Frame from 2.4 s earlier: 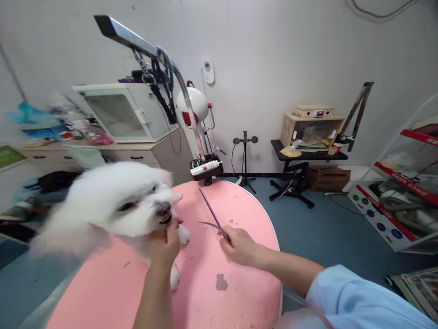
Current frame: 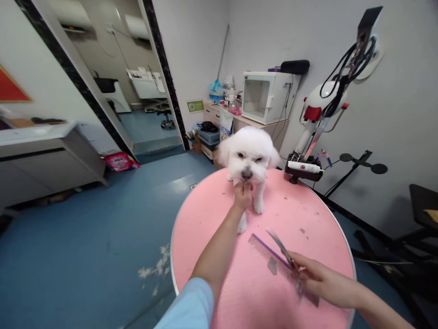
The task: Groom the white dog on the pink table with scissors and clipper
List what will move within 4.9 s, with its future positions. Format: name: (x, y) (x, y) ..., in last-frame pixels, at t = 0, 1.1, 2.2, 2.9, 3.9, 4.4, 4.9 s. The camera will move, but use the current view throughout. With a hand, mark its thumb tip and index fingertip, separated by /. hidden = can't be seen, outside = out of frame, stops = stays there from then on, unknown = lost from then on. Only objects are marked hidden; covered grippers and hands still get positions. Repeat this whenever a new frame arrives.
purple grooming comb: (282, 267) (253, 160) (265, 148) (291, 218) (281, 232) stops
curved steel scissors: (287, 256) (288, 178) (295, 170) (304, 219) (278, 173) (277, 172) (276, 167)
left hand: (248, 181)/(251, 192) (247, 189)/(248, 200) (247, 190)/(249, 202) (248, 190)/(250, 201) (249, 191)/(252, 200) (252, 192)/(254, 202) (252, 192)/(256, 202)
right hand: (306, 287)/(286, 273) (280, 176)/(287, 182) (285, 151)/(295, 160) (293, 208)/(294, 221) (288, 184)/(284, 181) (288, 174)/(287, 176) (294, 169)/(293, 173)

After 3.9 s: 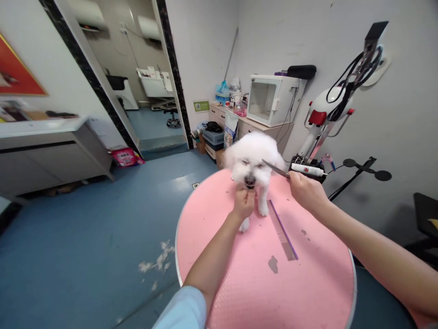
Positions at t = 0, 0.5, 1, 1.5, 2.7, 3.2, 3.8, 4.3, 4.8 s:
purple grooming comb: (283, 230) (283, 230) (283, 230) (283, 230) (283, 230) (283, 230) (283, 231) (283, 185) (298, 180)
curved steel scissors: (282, 173) (281, 172) (281, 167) (285, 166) (278, 165) (273, 171) (278, 228) (307, 224) (289, 205)
left hand: (253, 189)/(256, 198) (256, 190)/(258, 200) (256, 190)/(259, 199) (257, 190)/(259, 201) (256, 192)/(257, 201) (257, 191)/(259, 198) (254, 183)/(253, 190) (262, 182)/(262, 191) (260, 185)/(259, 194)
right hand: (291, 184)/(288, 181) (292, 174)/(291, 176) (298, 170)/(297, 173) (300, 170)/(298, 172) (294, 172)/(290, 173) (294, 173)/(289, 174) (278, 234)/(284, 232) (309, 193)/(304, 191) (293, 191)/(290, 189)

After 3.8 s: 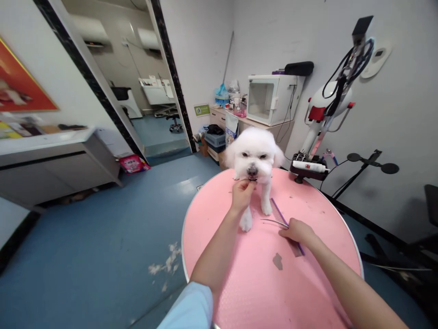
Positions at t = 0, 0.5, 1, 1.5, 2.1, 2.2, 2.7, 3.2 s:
purple grooming comb: (287, 228) (282, 181) (298, 175) (289, 191) (244, 209) (248, 206) (276, 165) (273, 195)
curved steel scissors: (282, 225) (308, 219) (291, 201) (278, 220) (251, 262) (258, 257) (299, 192) (283, 252)
left hand: (255, 180)/(254, 188) (262, 180)/(263, 188) (260, 183)/(261, 192) (264, 186)/(264, 194) (268, 189)/(269, 196) (268, 189)/(268, 196) (255, 186)/(256, 197) (264, 184)/(263, 193)
right hand: (282, 230)/(289, 229) (309, 188)/(305, 186) (294, 187)/(292, 185) (291, 206)/(285, 201) (259, 223)/(257, 231) (265, 219)/(260, 224) (293, 168)/(291, 167) (277, 211)/(274, 215)

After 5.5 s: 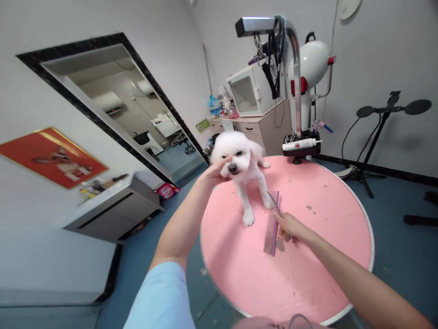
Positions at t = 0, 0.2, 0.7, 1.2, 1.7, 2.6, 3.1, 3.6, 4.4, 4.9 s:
white fluffy dog: (240, 164) (241, 166) (240, 167) (239, 165) (239, 165) (237, 167) (236, 163) (235, 159) (250, 181) (246, 171)
purple grooming comb: (272, 226) (280, 225) (280, 225) (280, 225) (280, 225) (280, 225) (280, 225) (293, 226) (257, 253) (248, 220)
curved steel scissors: (278, 209) (263, 211) (234, 195) (233, 192) (234, 189) (264, 236) (264, 217) (286, 225) (297, 253) (284, 214)
left hand: (234, 156)/(234, 160) (235, 159)/(233, 163) (232, 161)/(233, 168) (232, 161)/(232, 169) (232, 160)/(234, 169) (248, 179)/(255, 183) (249, 173)/(251, 174) (247, 168)/(244, 169) (252, 190)/(260, 187) (245, 178)/(255, 181)
right hand: (269, 212)/(277, 225) (255, 215)/(260, 216) (220, 203)/(226, 196) (219, 203)/(225, 195) (222, 199)/(228, 191) (272, 248)/(263, 239) (278, 234)/(272, 226) (290, 235)/(296, 229) (274, 259)/(280, 266) (271, 234)/(263, 235)

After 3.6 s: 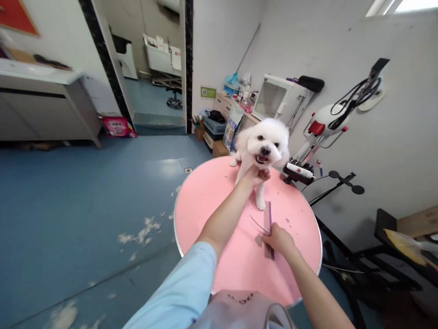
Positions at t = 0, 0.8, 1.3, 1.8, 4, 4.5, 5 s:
white fluffy dog: (261, 151) (270, 177) (267, 166) (266, 161) (266, 171) hidden hidden
purple grooming comb: (269, 230) (262, 240) (280, 208) (282, 255) (286, 279) stops
curved steel scissors: (262, 228) (297, 251) (310, 217) (300, 286) (301, 217) (298, 229) (291, 223)
left hand: (265, 165)/(264, 164) (268, 185)/(275, 187) (259, 172)/(271, 179) (269, 170)/(271, 173) (282, 183)/(287, 181) unknown
right hand: (263, 236)/(269, 234) (276, 249)/(272, 258) (290, 228)/(276, 227) (294, 278)/(286, 269) (330, 245)/(306, 232) (314, 258)/(298, 240) (306, 250)/(288, 235)

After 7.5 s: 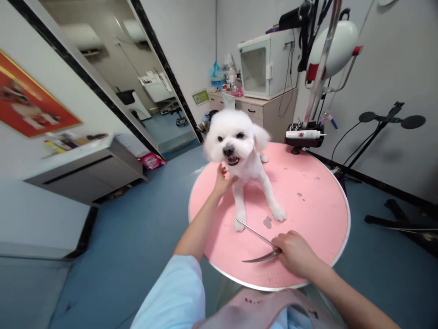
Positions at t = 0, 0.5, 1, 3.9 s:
white fluffy dog: (237, 151) (252, 145) (259, 149) (250, 163)
purple grooming comb: (259, 235) (254, 239) (315, 194) hidden
curved steel scissors: (266, 257) (265, 251) (321, 208) hidden
left hand: (238, 175)/(230, 168) (254, 164)/(250, 154) (257, 183)/(249, 172) (250, 182)/(254, 186)
right hand: (284, 251)/(281, 256) (277, 237)/(278, 241) (324, 214)/(324, 220) (328, 276)/(315, 263)

